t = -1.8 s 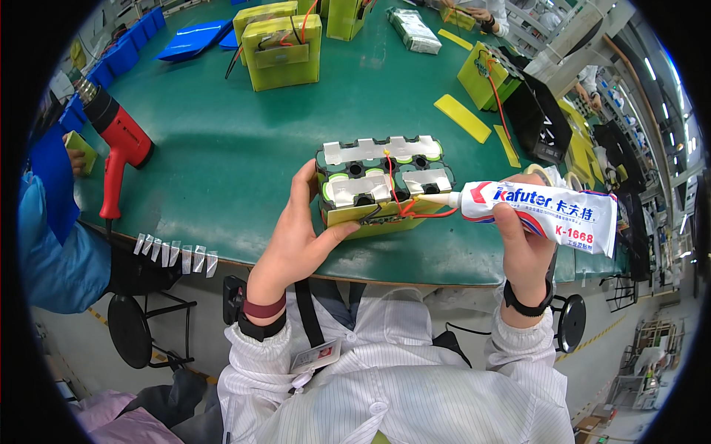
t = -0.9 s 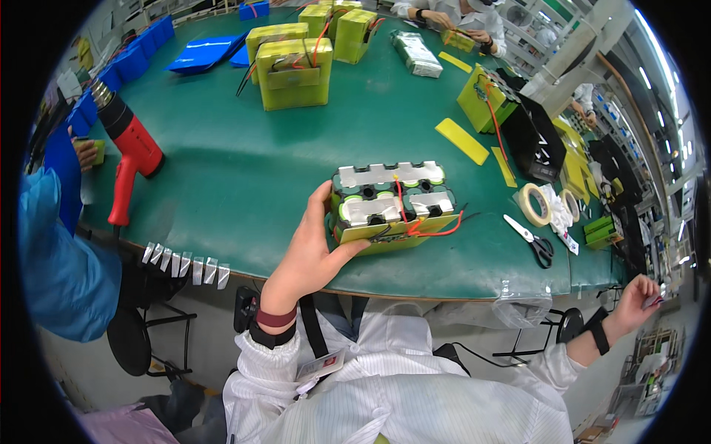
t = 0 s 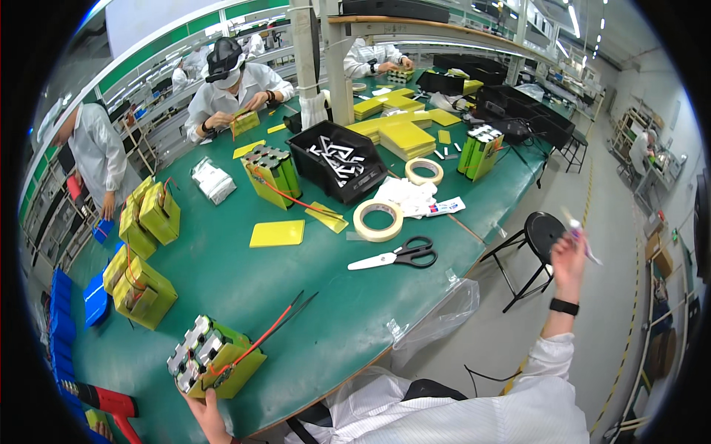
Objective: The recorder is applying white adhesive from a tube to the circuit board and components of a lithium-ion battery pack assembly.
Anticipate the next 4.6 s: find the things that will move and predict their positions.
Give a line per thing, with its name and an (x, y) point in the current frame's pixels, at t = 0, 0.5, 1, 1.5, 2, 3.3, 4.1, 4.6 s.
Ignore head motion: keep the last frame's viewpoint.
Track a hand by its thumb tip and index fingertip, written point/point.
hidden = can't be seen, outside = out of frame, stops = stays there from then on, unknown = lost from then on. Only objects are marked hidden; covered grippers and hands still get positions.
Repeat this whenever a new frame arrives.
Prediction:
white Kafuter adhesive tube: (581, 239) (456, 188) (442, 195) (450, 192) stops
green battery pack with circuit board and wires: (216, 359) (222, 362) (222, 361) (228, 351) stops
small rectangular yellow sheet: (277, 233) (277, 233) (277, 233) (277, 233) (277, 233) (263, 252) (244, 256) (244, 256)
left hand: (205, 390)/(181, 373) (219, 398)/(200, 385) (220, 402)/(195, 385) (225, 395)/(198, 376) (206, 413)/(184, 403) (217, 402)/(199, 394) (218, 400)/(203, 389) (212, 397)/(197, 378)
right hand: (583, 232)/(574, 229) (447, 182)/(447, 191) (435, 199)/(449, 198) (550, 262)/(550, 259) (501, 314)/(489, 299) (280, 257)/(286, 233) (322, 220)/(326, 204) (269, 272)/(255, 249)

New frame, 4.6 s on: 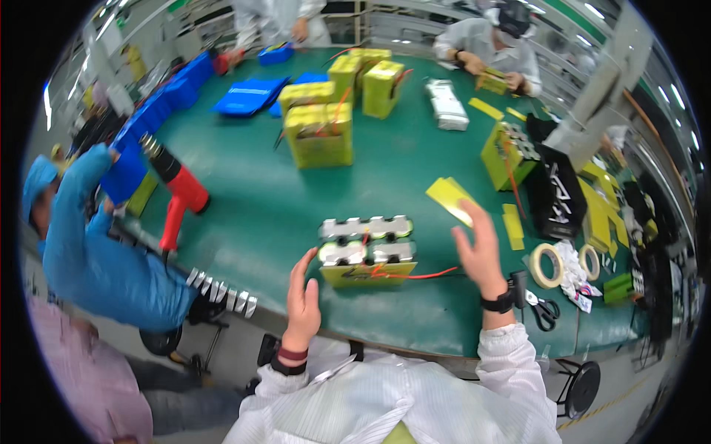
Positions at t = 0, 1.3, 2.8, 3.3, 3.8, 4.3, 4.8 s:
green battery pack with circuit board and wires: (367, 252) (345, 263) (417, 304) (417, 304) (417, 304) (389, 251) (365, 258)
large T-shaped yellow insulation sheet: hidden (589, 206) (366, 46) (148, 318) (157, 273) (155, 255) (162, 225)
left hand: (313, 279)/(311, 253) (332, 308)/(314, 260) (218, 301)/(186, 244) (149, 388)/(115, 342) (109, 335)/(106, 303) (107, 319)/(103, 287) (109, 267)/(101, 238)
right hand: (458, 230)/(464, 204) (584, 230)/(583, 233) outside (77, 292)/(77, 273) (437, 232)/(429, 144) (379, 279)/(374, 213) (361, 276)/(359, 220)

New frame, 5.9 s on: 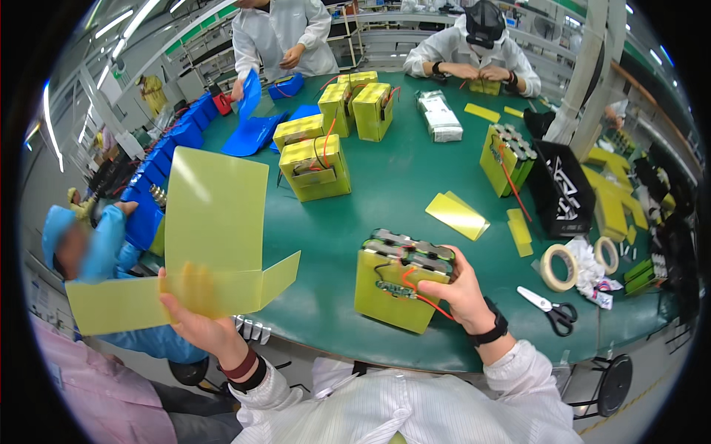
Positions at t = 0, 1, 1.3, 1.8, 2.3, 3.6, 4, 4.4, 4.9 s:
green battery pack with circuit board and wires: (402, 281) (464, 269) (431, 263) (371, 275) (373, 265) (377, 268) (384, 268) (384, 269) (391, 269)
large T-shaped yellow insulation sheet: (209, 244) (313, 270) (354, 294) (363, 321) (370, 321) (373, 324) (377, 323) (364, 326) (372, 326)
left hand: (161, 297)/(164, 267) (267, 264)/(280, 253) (320, 294)/(342, 285) (352, 333)/(368, 328) (351, 332)/(366, 329) (361, 335)/(342, 302) (358, 333)/(339, 301) (359, 331)/(338, 294) (365, 314)/(350, 271)
right hand: (420, 286)/(431, 250) (544, 262)/(531, 234) (514, 244)/(502, 219) (432, 241)/(423, 240) (411, 229)/(405, 236) (416, 233)/(412, 243) (414, 236)/(419, 245) (468, 234)/(468, 223) (421, 326)/(430, 283)

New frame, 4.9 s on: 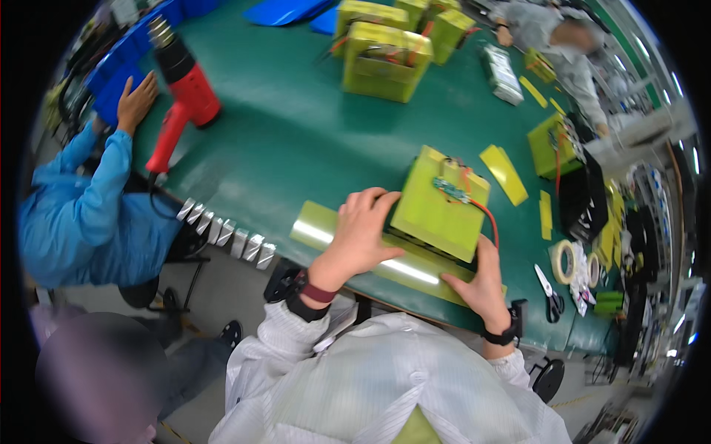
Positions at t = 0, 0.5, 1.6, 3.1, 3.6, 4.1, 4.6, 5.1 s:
green battery pack with circuit board and wires: (440, 206) (422, 203) (430, 206) (444, 203) stops
large T-shaped yellow insulation sheet: (405, 266) (411, 271) (409, 270) (418, 267) (418, 267) (412, 266) (427, 257) (427, 253)
left hand: (395, 249)/(393, 194) (382, 249)/(390, 199) (388, 250)/(393, 199) (395, 231)/(402, 189) (400, 231)/(403, 187) (387, 289)/(399, 281) (406, 257)/(427, 243) (409, 241)/(422, 231)

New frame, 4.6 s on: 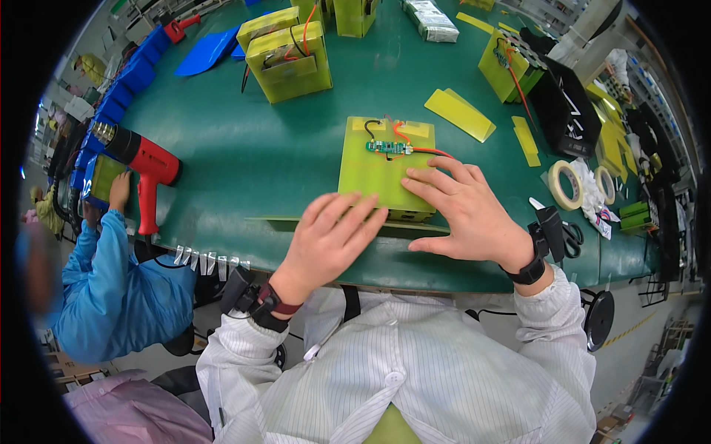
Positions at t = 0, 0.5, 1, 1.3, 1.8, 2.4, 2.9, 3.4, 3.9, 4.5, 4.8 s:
large T-shaped yellow insulation sheet: (383, 228) (387, 224) (393, 217) (385, 218) (387, 220) (374, 217) (377, 218) (377, 220) (376, 219) (376, 217) (378, 214)
left hand: (362, 235)/(376, 214) (364, 217)/(372, 203) (372, 219)/(379, 202) (372, 219)/(376, 201) (374, 217)/(378, 203) (363, 215)/(358, 198) (364, 209)/(359, 196) (354, 220)/(347, 197) (342, 217)/(338, 198) (351, 212)/(349, 199) (328, 253)/(324, 238)
right hand: (418, 237)/(412, 182) (422, 219)/(415, 184) (431, 217)/(421, 185) (427, 213)/(415, 183) (424, 213)/(414, 184) (423, 212)/(411, 183) (417, 210)/(407, 184) (419, 219)/(409, 188) (421, 220)/(411, 189) (416, 221)/(399, 193) (426, 216)/(404, 193)

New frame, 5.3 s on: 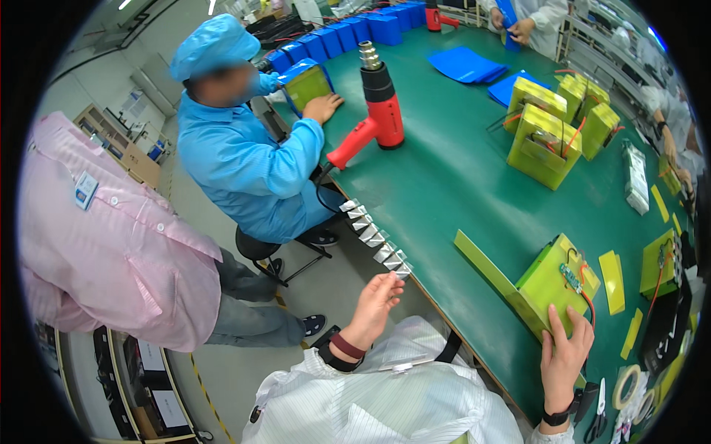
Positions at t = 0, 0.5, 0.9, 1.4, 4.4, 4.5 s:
green battery pack with circuit board and wires: (559, 285) (561, 279) (564, 278) (562, 281) (553, 272) (553, 272)
large T-shaped yellow insulation sheet: (522, 307) (490, 278) (494, 275) (494, 278) (487, 272) (487, 273)
left hand: (390, 275)/(396, 279) (406, 269)/(411, 273) (404, 265)/(408, 268) (411, 269)/(407, 276) (361, 344)/(363, 340) (360, 344)/(363, 341)

